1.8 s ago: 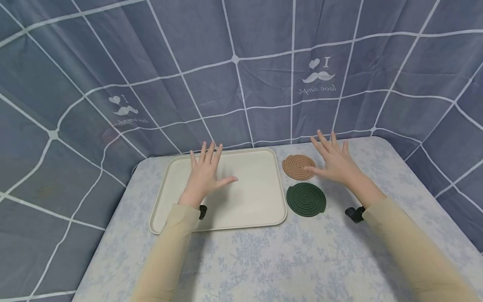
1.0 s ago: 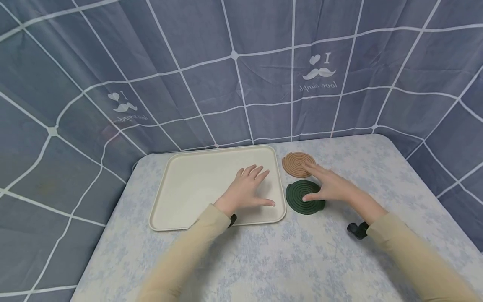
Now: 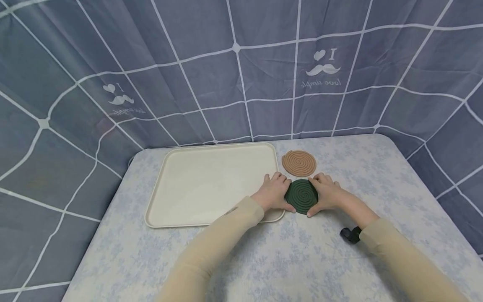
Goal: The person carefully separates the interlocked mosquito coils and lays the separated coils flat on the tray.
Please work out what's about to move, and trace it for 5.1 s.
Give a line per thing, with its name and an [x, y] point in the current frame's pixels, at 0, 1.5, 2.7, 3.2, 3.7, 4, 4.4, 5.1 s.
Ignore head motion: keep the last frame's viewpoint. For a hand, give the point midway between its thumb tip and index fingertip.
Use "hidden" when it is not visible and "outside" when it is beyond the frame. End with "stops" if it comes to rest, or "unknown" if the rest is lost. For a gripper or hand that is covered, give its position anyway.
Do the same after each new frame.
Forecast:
green mosquito coil: [300, 195] [290, 184] [257, 188] [258, 191] [253, 188] [258, 193] [252, 185] [259, 195]
green mosquito coil: [303, 195] [292, 184] [258, 188] [260, 191] [256, 188] [261, 193] [254, 185] [261, 195]
left hand: [291, 196] [282, 180] [254, 180] [256, 184] [252, 182] [258, 188] [247, 181] [257, 188]
right hand: [305, 196] [293, 175] [269, 173] [270, 179] [268, 183] stops

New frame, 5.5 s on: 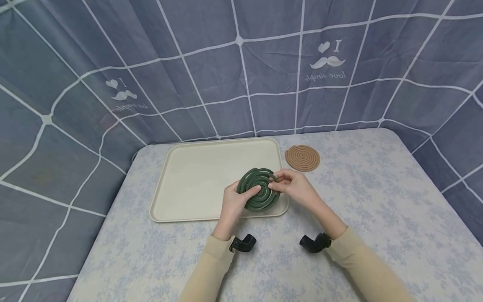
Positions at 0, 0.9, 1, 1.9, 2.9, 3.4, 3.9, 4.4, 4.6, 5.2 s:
green mosquito coil: [260, 189] [262, 194] [263, 196] [262, 196] [260, 193] [261, 196] [260, 198] [259, 197] [259, 197] [260, 202]
left hand: [257, 184] [259, 192] [260, 195] [258, 193] [247, 182] [250, 183] [248, 182] [242, 180] [243, 182] [246, 185]
right hand: [267, 183] [265, 185] [264, 188] [261, 187] [265, 190] [263, 193] [265, 194] [265, 195] stops

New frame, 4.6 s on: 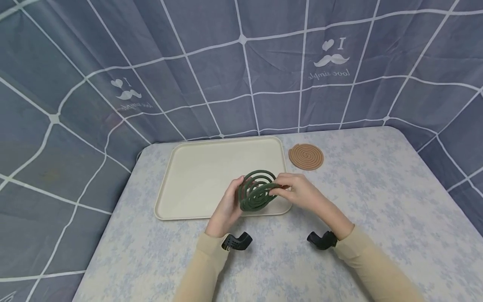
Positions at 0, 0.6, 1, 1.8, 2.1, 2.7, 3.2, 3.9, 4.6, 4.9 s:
green mosquito coil: [258, 187] [261, 197] [262, 197] [260, 192] [255, 187] [256, 193] [258, 195] [250, 188] stops
green mosquito coil: [262, 195] [263, 201] [264, 200] [262, 193] [259, 184] [261, 198] [263, 198] [265, 194] [272, 201] [276, 197]
left hand: [247, 180] [249, 184] [249, 183] [243, 179] [237, 177] [245, 182] [243, 184] [233, 178] [244, 181] [244, 181]
right hand: [268, 195] [270, 197] [272, 195] [271, 189] [269, 192] [271, 194] [271, 194] [269, 191] [280, 187] [278, 180]

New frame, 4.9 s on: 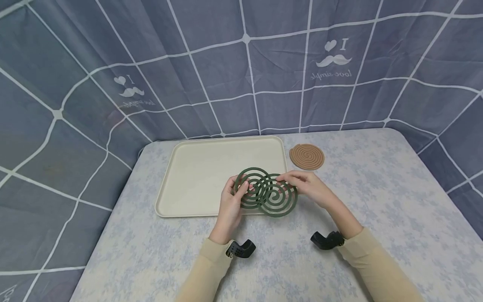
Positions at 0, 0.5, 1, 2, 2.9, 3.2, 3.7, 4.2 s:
green mosquito coil: [252, 188] [255, 202] [254, 204] [254, 201] [252, 194] [250, 191] [256, 193] [258, 204]
green mosquito coil: [277, 195] [282, 195] [281, 198] [283, 196] [287, 188] [288, 189] [294, 189] [296, 192]
left hand: [246, 180] [253, 187] [254, 186] [247, 183] [235, 181] [231, 181] [239, 181] [251, 192]
right hand: [279, 179] [275, 177] [274, 182] [278, 175] [294, 172] [297, 174] [291, 172] [290, 175]

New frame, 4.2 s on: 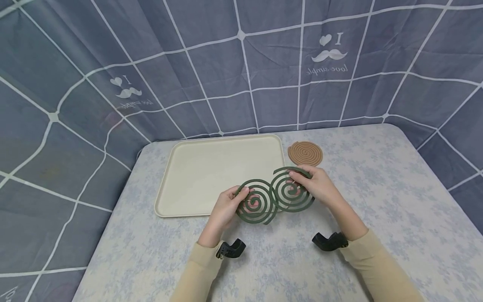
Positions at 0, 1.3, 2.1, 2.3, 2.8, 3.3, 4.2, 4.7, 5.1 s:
green mosquito coil: [256, 202] [234, 181] [222, 188] [222, 189] [223, 190] [224, 191] [224, 192] [220, 193] [220, 193]
green mosquito coil: [293, 190] [275, 175] [270, 179] [269, 180] [267, 182] [263, 187] [261, 187] [254, 186] [254, 186]
left hand: [249, 191] [219, 180] [211, 183] [207, 182] [218, 189] [218, 192] [217, 189] [249, 159] [290, 161]
right hand: [287, 173] [288, 168] [279, 169] [277, 170] [274, 171] [270, 175] [266, 190] [297, 151] [309, 147]

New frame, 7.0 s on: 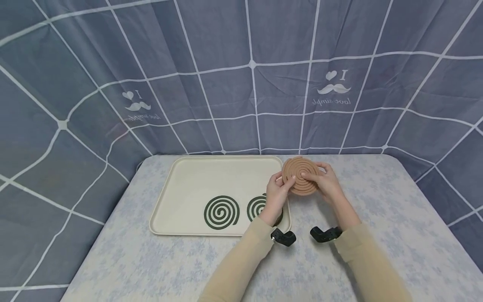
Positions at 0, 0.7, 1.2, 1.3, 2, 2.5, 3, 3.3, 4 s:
tan double mosquito coil: [300, 176] [278, 194] [269, 196] [269, 197] [261, 196] [263, 198] [257, 196] [257, 191] [261, 196]
left hand: [288, 174] [269, 191] [267, 190] [268, 192] [259, 188] [261, 190] [255, 188] [256, 189] [259, 192]
right hand: [306, 168] [281, 186] [274, 190] [275, 187] [276, 188] [275, 186] [273, 193] stops

